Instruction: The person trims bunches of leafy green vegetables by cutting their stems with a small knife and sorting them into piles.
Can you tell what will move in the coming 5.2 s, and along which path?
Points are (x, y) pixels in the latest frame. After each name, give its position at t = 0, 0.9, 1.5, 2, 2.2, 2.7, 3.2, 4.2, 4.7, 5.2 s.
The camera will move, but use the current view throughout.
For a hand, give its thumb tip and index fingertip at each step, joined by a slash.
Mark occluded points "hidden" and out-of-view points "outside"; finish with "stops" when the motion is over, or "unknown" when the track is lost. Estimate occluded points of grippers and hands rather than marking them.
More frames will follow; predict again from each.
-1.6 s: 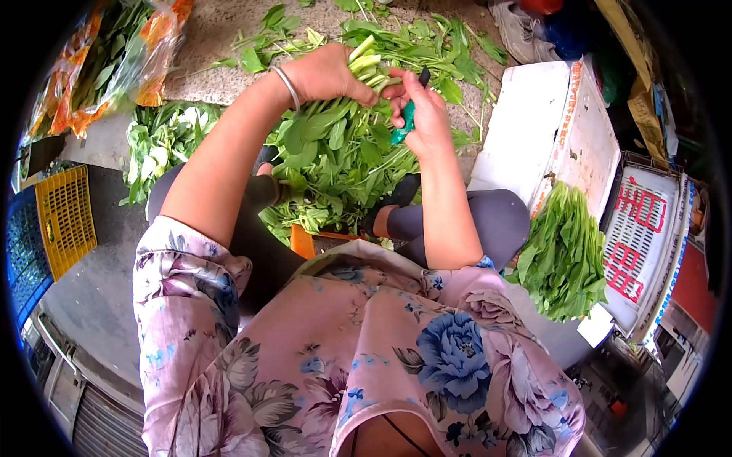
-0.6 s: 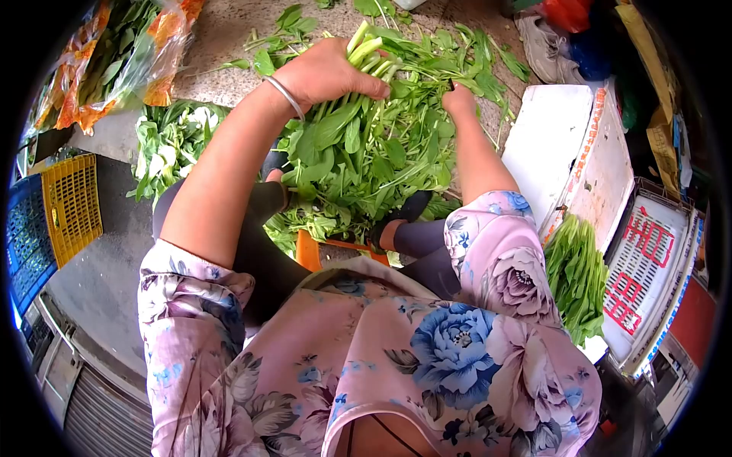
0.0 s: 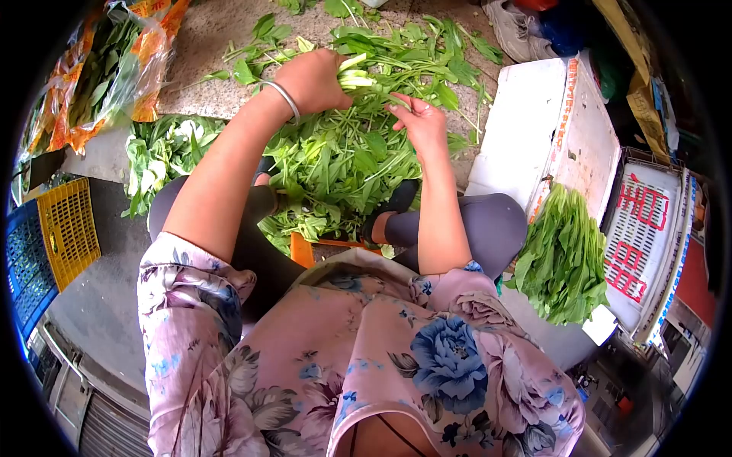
bunch of leafy greens: (339, 89) (325, 109) (325, 114) (317, 110) (324, 124) (319, 98) (325, 94) (320, 76) (335, 103) (319, 114)
small knife with green handle: (417, 89) (397, 130) (409, 114) (410, 120) (391, 126) (397, 73) (414, 127) (370, 110) (375, 114) (382, 119)
left hand: (348, 101)/(340, 75) (354, 116)/(345, 91) (352, 119)/(346, 97) (342, 108)/(330, 88) (353, 124)/(353, 104) (354, 86)/(341, 67) (356, 82)/(335, 69) (334, 68)/(321, 47) (342, 112)/(342, 74) (354, 109)/(353, 84)
right hand: (391, 106)/(392, 96) (410, 88)/(393, 75) (400, 86)/(393, 89) (388, 120)/(398, 125) (370, 106)/(367, 111) (388, 71)/(390, 69) (409, 104)/(400, 99) (361, 112)/(369, 116) (354, 118)/(359, 108) (409, 119)/(418, 115)

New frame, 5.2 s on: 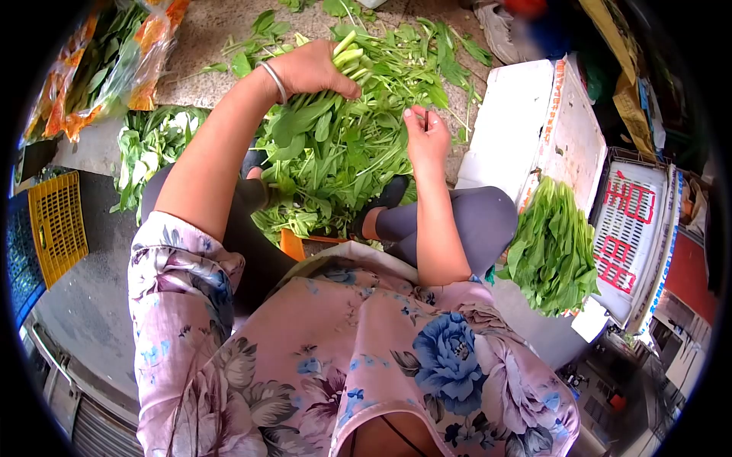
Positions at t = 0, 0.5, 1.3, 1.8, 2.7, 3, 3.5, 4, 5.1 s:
bunch of leafy greens: (320, 101) (331, 104) (328, 112) (324, 95) (337, 61) (370, 107) (354, 102) (368, 99) (372, 91)
small knife with green handle: (378, 111) (390, 115) (380, 135) (390, 116) hidden hidden (459, 93) (447, 94) (463, 79)
leafy green stalk: hidden hidden hidden hidden (378, 57) (409, 73) (403, 49) (414, 58) (414, 51)
left hand: (355, 97)/(354, 74) (359, 103)/(364, 77) (357, 114)/(363, 84) (347, 89)/(343, 64) (344, 62)/(327, 43) (379, 104)/(390, 75) (387, 97)/(390, 73) (395, 101)/(392, 76) (392, 93)/(398, 60)
right hand: (404, 112)/(412, 109) (421, 82)/(388, 73) (392, 93)/(378, 102) (388, 77)/(383, 79) (394, 69)/(400, 71) (426, 89)/(428, 83) (467, 48)/(436, 56) (441, 60)/(429, 42) (440, 60)/(434, 50)

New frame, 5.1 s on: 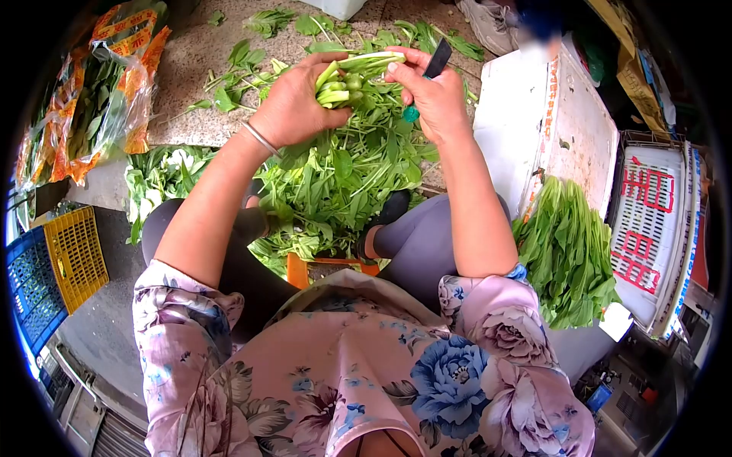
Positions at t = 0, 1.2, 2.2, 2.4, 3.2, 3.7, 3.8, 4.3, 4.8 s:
bunch of leafy greens: (326, 117) (318, 134) (342, 149) (336, 153) (323, 156) (326, 142) (323, 139) (311, 142) (309, 143)
small knife with green handle: (426, 82) (393, 91) hidden hidden (413, 104) (417, 89) (420, 89) (385, 129) hidden
leafy green stalk: (364, 63) (349, 91) hidden hidden hidden hidden hidden hidden hidden
leafy green stalk: hidden hidden (348, 55) (340, 50) (367, 102) (378, 87) (366, 81) (352, 77) (350, 85)
left hand: (347, 114)/(350, 77) (345, 115)/(331, 93) (366, 156)/(363, 126) (359, 159)/(359, 127) (350, 150)/(344, 126) (357, 134)/(349, 112) (352, 126)/(344, 109) (345, 128)/(341, 108) (338, 129)/(334, 104)
right hand: (394, 66)/(389, 56) (361, 104)/(360, 92) (375, 66)/(382, 54) (367, 72)/(375, 64) (385, 107)/(378, 94) (384, 88)/(383, 79) (387, 74)/(388, 74) (361, 87)/(347, 98) (354, 93)/(353, 87)

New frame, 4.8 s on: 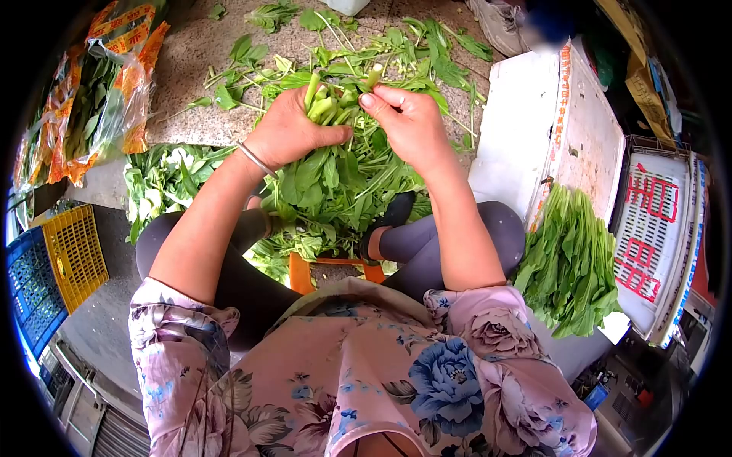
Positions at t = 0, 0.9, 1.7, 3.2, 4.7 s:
bunch of leafy greens: (316, 149) (291, 146) (223, 102) (267, 147) (316, 166)
small knife with green handle: hidden hidden (374, 48) (386, 112) (403, 137)
leafy green stalk: (359, 87) (314, 117) hidden hidden hidden
left hand: (347, 135)/(342, 107) (318, 135)/(315, 111) (230, 35)/(217, 28) (255, 79)/(269, 67) (340, 163)/(343, 131)
right hand: (365, 98)/(363, 90) (333, 125)/(333, 128) (340, 31)/(361, 15) (356, 121)/(369, 96) (371, 117)/(369, 115)

